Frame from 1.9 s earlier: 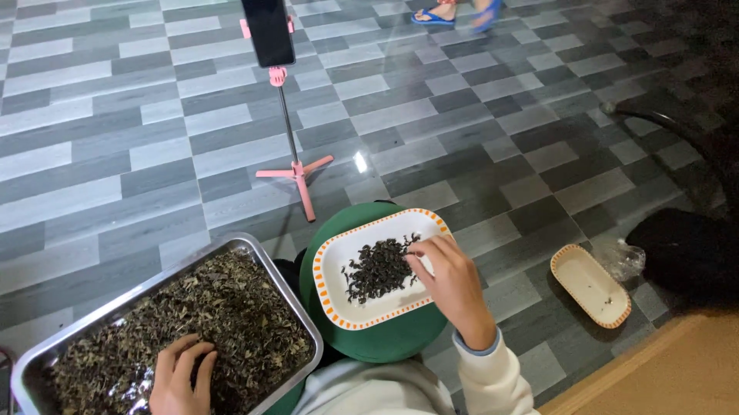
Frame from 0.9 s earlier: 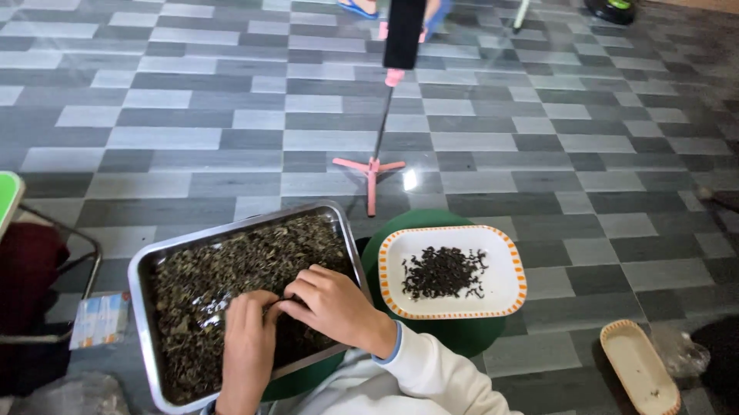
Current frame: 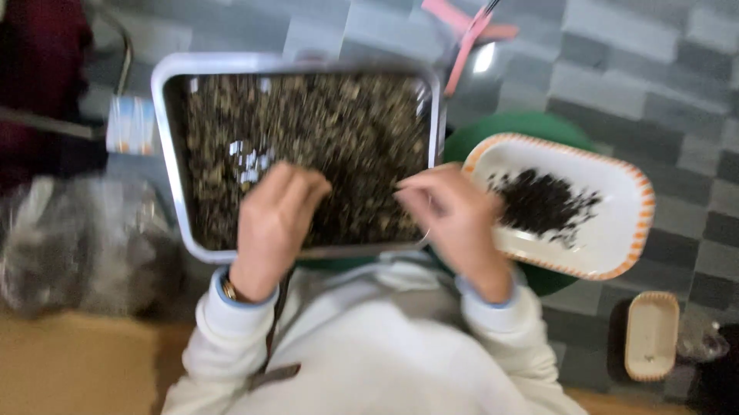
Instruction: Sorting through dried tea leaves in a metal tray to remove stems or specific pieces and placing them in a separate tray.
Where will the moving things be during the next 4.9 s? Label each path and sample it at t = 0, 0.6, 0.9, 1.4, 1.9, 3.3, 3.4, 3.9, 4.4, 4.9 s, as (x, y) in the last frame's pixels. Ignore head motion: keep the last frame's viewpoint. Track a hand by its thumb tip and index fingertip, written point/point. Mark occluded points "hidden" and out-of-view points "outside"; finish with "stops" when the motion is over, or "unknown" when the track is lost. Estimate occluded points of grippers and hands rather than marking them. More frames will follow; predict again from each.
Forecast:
left hand: (332, 186)/(323, 187) (344, 212)/(330, 194) (344, 209)/(334, 195) (348, 208)/(348, 202) (346, 206)/(340, 202) (351, 193)/(347, 192) stops
right hand: (407, 187)/(407, 189) (534, 224)/(532, 215) (365, 220)/(368, 211) (373, 209)/(372, 209) (396, 202)/(395, 200) (415, 201)/(415, 192) (396, 196)/(395, 188) (375, 181)/(383, 178) (370, 180)/(378, 174) (371, 180)/(375, 176)

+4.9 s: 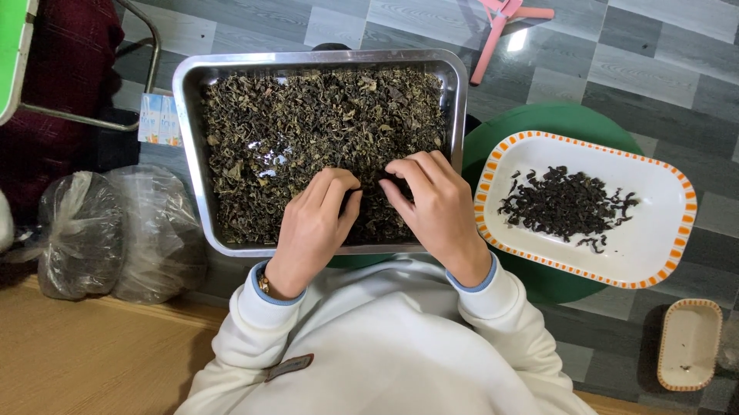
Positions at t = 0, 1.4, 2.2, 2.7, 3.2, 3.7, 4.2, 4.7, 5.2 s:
left hand: (359, 187)/(360, 187) (378, 190)/(380, 184) (379, 196)/(388, 191) (377, 197)/(395, 183) (378, 194)/(390, 186) (391, 193)/(385, 183) (344, 139)/(376, 121) (365, 135)/(370, 125) (327, 164)/(337, 152)
right hand: (385, 177)/(388, 173) (389, 194)/(388, 186) (398, 191)/(394, 182) (393, 195)/(391, 192) (389, 197)/(391, 193) (431, 173)/(413, 186) (621, 189)/(595, 203) (529, 186)/(527, 186) (386, 168)/(384, 140)

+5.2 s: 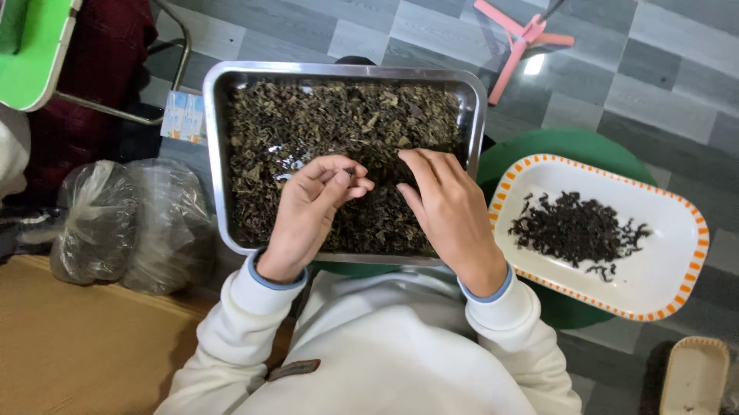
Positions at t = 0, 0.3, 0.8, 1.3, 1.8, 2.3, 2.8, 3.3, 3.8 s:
pinch of dried tea leaves: (350, 172) (320, 180) (323, 177) (356, 177) (391, 176) (377, 182) (379, 179) (388, 186) hidden
left hand: (344, 176)/(354, 165) (304, 165)/(336, 152) (320, 186)/(331, 144) (342, 185)/(360, 161) (368, 180)/(384, 156) (372, 188)/(388, 164) (375, 189)/(389, 157) (382, 194)/(396, 163) (464, 241)/(501, 205)
right hand: (400, 184)/(400, 157) (397, 177)/(392, 165) (396, 178)/(395, 170) (399, 182)/(399, 169) (400, 170)/(398, 163) (395, 166)/(386, 167) (402, 174)/(393, 173) (420, 186)/(418, 167) (496, 191)/(457, 174)

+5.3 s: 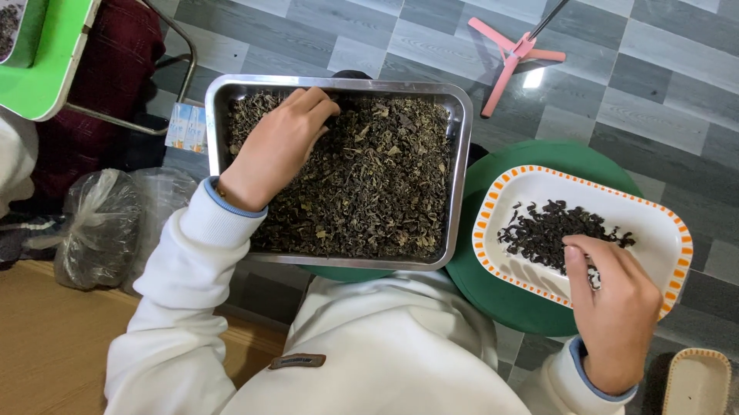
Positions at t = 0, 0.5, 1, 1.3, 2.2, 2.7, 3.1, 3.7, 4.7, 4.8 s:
pinch of dried tea leaves: hidden hidden (343, 156) (354, 173) (337, 164) (326, 166) (332, 176) hidden hidden hidden
left hand: (321, 129)/(336, 108) (326, 132)/(332, 118) (343, 165)/(342, 143) (349, 182)/(357, 157) (323, 170)/(342, 137) (334, 164)/(338, 146) (309, 162)/(341, 143) (499, 326)/(502, 258) (327, 165)/(316, 153) (329, 165)/(315, 154)
right hand: (576, 247)/(569, 241) (561, 245)/(556, 240) (513, 237)/(514, 237) (460, 238)/(459, 235) (460, 241)/(461, 239) (456, 246)/(459, 241) (445, 254)/(432, 213) (457, 221)/(418, 217) (671, 253)/(643, 289) (652, 244)/(628, 272)

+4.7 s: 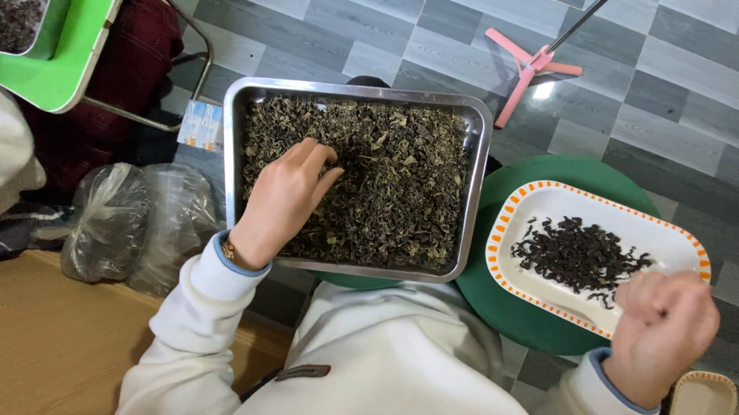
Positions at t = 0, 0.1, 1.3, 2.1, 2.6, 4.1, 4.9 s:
dried tea leaf with stem: hidden hidden hidden (368, 157) (401, 200) (403, 204) hidden
left hand: (341, 171)/(330, 159) (343, 170)/(329, 159) (355, 149)/(349, 129) (364, 169)/(358, 158) (398, 202)/(400, 195) (398, 197)/(399, 193) (371, 185)/(363, 187)
right hand: (686, 276)/(655, 310) (666, 265)/(641, 292) (571, 247)/(567, 248) (544, 248)/(540, 246) (408, 201)/(403, 193) (416, 203)/(410, 205) (431, 190)/(432, 190)

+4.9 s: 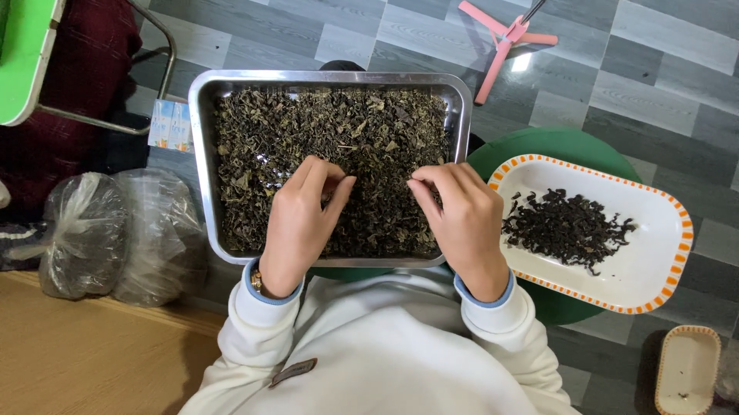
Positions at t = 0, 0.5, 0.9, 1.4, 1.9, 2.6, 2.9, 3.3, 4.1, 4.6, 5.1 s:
left hand: (350, 178)/(342, 181) (355, 207)/(344, 197) (352, 208)/(348, 200) (366, 217)/(356, 206) (353, 198)/(338, 197) (390, 223)/(380, 212) (384, 205)/(380, 203) (392, 207)/(390, 206) (378, 225)/(383, 191) (344, 209)/(372, 190) (318, 184)/(280, 129)
right hand: (413, 178)/(414, 178) (382, 204)/(386, 198) (391, 202)/(390, 198) (439, 209)/(435, 204) (559, 222)/(573, 215) (402, 194)/(404, 193) (414, 194)/(410, 190) (412, 202)/(408, 200) (537, 230)/(543, 237) (530, 232)/(531, 237) (526, 232)/(525, 237)

